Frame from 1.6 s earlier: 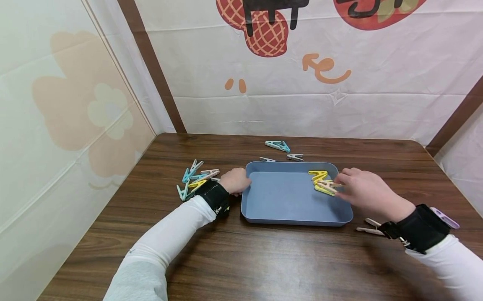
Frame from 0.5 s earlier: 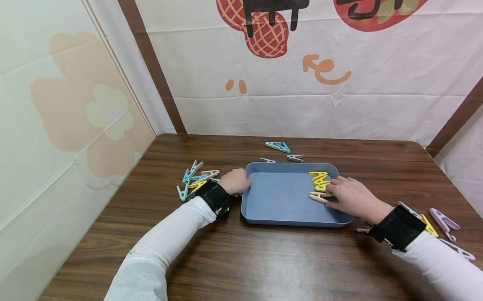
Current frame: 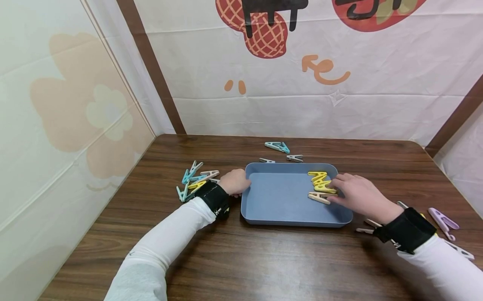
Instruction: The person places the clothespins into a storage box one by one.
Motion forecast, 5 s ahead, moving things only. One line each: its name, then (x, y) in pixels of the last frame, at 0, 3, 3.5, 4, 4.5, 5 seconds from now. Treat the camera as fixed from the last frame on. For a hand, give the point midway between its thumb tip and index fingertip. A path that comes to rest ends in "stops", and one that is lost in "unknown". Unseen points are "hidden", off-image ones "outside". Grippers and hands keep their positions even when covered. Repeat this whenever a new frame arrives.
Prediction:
purple clothespin: (442, 222) hidden hidden (358, 181) (329, 199) (326, 209)

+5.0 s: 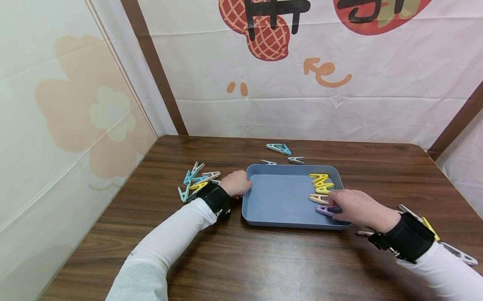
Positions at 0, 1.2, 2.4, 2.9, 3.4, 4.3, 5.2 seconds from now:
pale pink clothespin: (365, 232) (365, 232) (369, 231) (368, 232) (373, 220) (344, 203) (324, 217)
right hand: (321, 214) (343, 195) (358, 233) (356, 233) (363, 221) (330, 206) (316, 218)

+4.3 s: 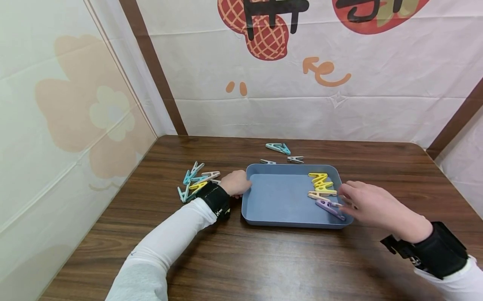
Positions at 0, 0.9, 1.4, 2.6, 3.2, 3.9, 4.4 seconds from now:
pale pink clothespin: (343, 202) (323, 216) (322, 219) (330, 219) stops
right hand: (329, 206) (315, 217) (315, 219) (381, 206) (392, 224) (387, 227) (387, 228)

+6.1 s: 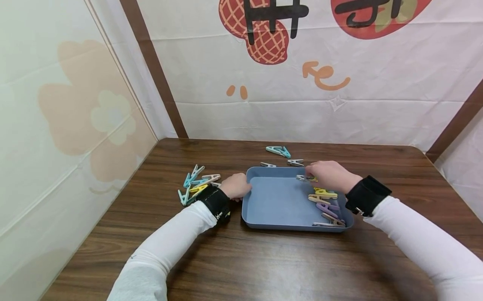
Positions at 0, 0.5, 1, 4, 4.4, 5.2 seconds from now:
right hand: (299, 183) (298, 186) (300, 186) (386, 208) (375, 190) (301, 174)

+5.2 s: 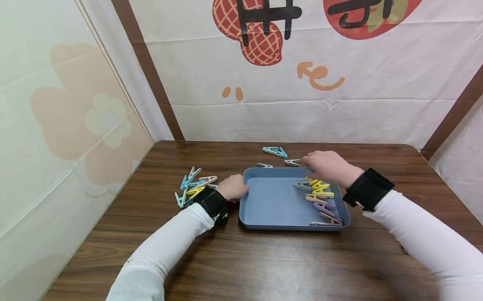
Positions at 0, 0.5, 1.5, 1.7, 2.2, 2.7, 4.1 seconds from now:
right hand: (297, 174) (278, 176) (282, 180) (282, 177) (301, 168) (340, 170) unknown

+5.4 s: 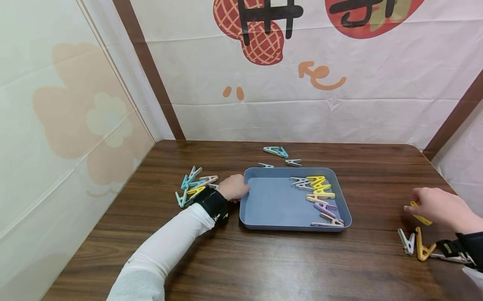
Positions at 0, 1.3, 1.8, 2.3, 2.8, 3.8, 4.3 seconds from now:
yellow clothespin: (420, 215) (304, 181) (294, 189) (295, 191) (298, 193) (303, 193) (303, 193)
right hand: (400, 207) (293, 186) (283, 192) (285, 195) (286, 194) (346, 179) (394, 201)

